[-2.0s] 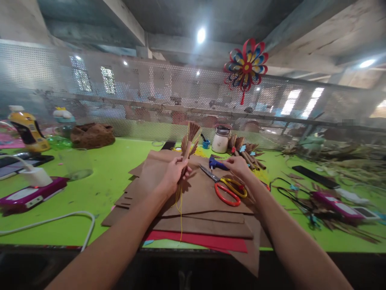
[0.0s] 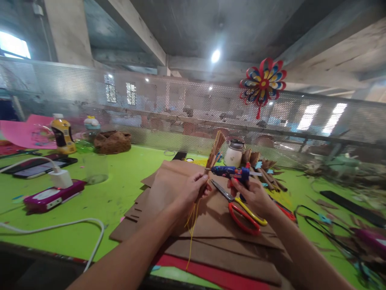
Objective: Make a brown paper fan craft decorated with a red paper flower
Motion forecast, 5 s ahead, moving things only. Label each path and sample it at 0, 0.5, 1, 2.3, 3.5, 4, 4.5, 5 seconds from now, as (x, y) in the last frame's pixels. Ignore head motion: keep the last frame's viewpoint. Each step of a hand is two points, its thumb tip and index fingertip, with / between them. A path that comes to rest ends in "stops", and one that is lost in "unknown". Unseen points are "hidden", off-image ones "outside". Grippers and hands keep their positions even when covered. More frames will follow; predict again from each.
folded brown paper fan with yellow string: (209, 165) (208, 165) (206, 166) (208, 168) (204, 172) (204, 173) (220, 175) (227, 173)
blue hot glue gun: (232, 173) (232, 173) (230, 175) (230, 180) (236, 180) (228, 197) (224, 195) (224, 195)
left hand: (209, 177)/(208, 181) (206, 172)/(207, 182) (205, 173)/(207, 181) (206, 176)/(206, 184) (203, 175)/(205, 182) (204, 175)/(206, 183) (216, 182)/(216, 191) (218, 185)/(216, 191)
right hand: (233, 181)/(229, 188) (232, 181)/(230, 188) (231, 184)/(232, 190) (228, 188)/(224, 179) (235, 185)/(233, 176) (234, 204)/(229, 190) (234, 175)/(232, 178) (229, 178)/(229, 173)

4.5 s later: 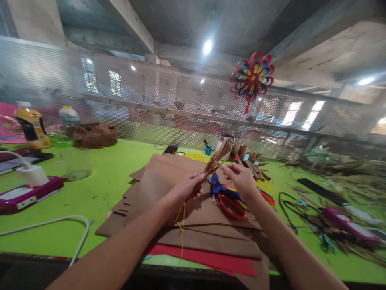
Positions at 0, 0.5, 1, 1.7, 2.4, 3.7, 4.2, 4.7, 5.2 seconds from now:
folded brown paper fan with yellow string: (209, 168) (217, 166) (219, 167) (220, 166) (215, 164) stops
right hand: (222, 167)/(221, 170) (218, 170)/(219, 165) (221, 170)/(221, 168) (217, 179)/(213, 176) (214, 182)/(206, 172) (213, 185)/(206, 169) stops

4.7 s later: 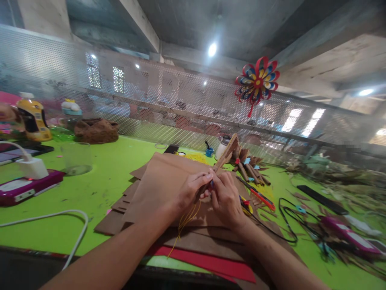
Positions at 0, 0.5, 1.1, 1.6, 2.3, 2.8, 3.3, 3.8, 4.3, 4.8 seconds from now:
folded brown paper fan with yellow string: (218, 164) (218, 164) (218, 166) (220, 164) (220, 164) (220, 163) (220, 164) (220, 165) (207, 163) (200, 163)
left hand: (212, 177)/(211, 184) (211, 176)/(212, 184) (205, 172)/(213, 179) (204, 169)/(217, 182) (212, 191)/(216, 182) (209, 191)/(213, 184) (213, 191)/(217, 181) (218, 185)/(215, 184) (209, 176)/(210, 178) (201, 174)/(202, 176)
right hand: (212, 187)/(208, 170) (212, 187)/(208, 170) (211, 188)/(207, 171) (216, 186)/(211, 168) (214, 186)/(211, 169) (214, 186)/(210, 168) (217, 182)/(212, 168) (219, 180)/(215, 168) (222, 175)/(218, 186) (220, 175)/(218, 183)

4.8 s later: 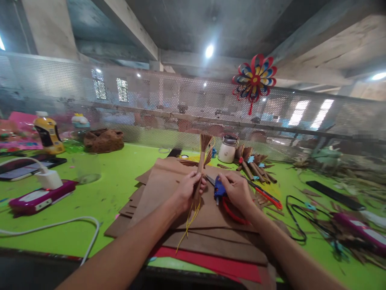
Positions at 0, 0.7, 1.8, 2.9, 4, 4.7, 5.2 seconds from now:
blue hot glue gun: (220, 188) (224, 188) (230, 168) (229, 168) (229, 168) (228, 168) (231, 171)
left hand: (203, 175)/(204, 177) (201, 171)/(202, 175) (198, 170)/(204, 174) (200, 170)/(206, 177) (199, 169)/(204, 175) (200, 170)/(205, 176) (197, 167)/(202, 173)
right hand: (221, 176)/(220, 183) (228, 188)/(228, 187) (235, 171)/(224, 175) (236, 170)/(227, 176) (234, 171)/(225, 177) (232, 172)/(226, 176) (228, 177)/(229, 180)

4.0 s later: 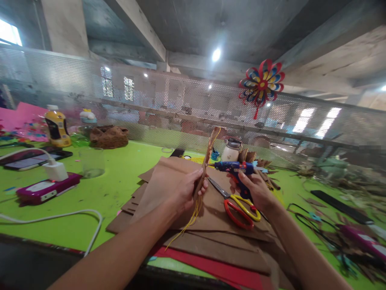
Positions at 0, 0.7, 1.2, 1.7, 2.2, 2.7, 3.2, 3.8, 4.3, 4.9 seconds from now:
folded brown paper fan with yellow string: (204, 165) (205, 165) (203, 162) (206, 165) (217, 173) (227, 176) (225, 174) (227, 174) (226, 173) (224, 172)
blue hot glue gun: (237, 169) (236, 169) (237, 173) (234, 182) (230, 192) stops
left hand: (203, 169)/(208, 177) (204, 171)/(209, 178) (202, 168)/(206, 174) (205, 171)/(208, 177) (213, 179)/(216, 188) (221, 186)/(218, 194) (220, 183)/(219, 191) (224, 186)/(217, 193) (221, 185)/(216, 194) (219, 183)/(215, 195)
right hand: (238, 174)/(230, 179) (237, 174)/(230, 179) (232, 180)/(232, 183) unknown

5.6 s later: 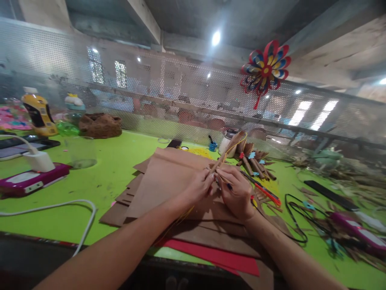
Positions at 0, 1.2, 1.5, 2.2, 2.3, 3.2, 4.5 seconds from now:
folded brown paper fan with yellow string: (221, 160) (218, 157) (217, 157) (217, 156) (217, 155) (213, 158) (212, 158)
left hand: (218, 175)/(217, 184) (219, 177)/(219, 178) (218, 176)/(219, 175) (220, 175)/(218, 177) (218, 174)/(215, 177) (211, 170)/(214, 173) (211, 169)/(215, 171)
right hand: (221, 179)/(214, 173) (218, 182)/(214, 166) (218, 182)/(214, 166) (217, 182)/(214, 164) (222, 179)/(219, 161) (231, 169)/(226, 167) (247, 155)/(236, 161)

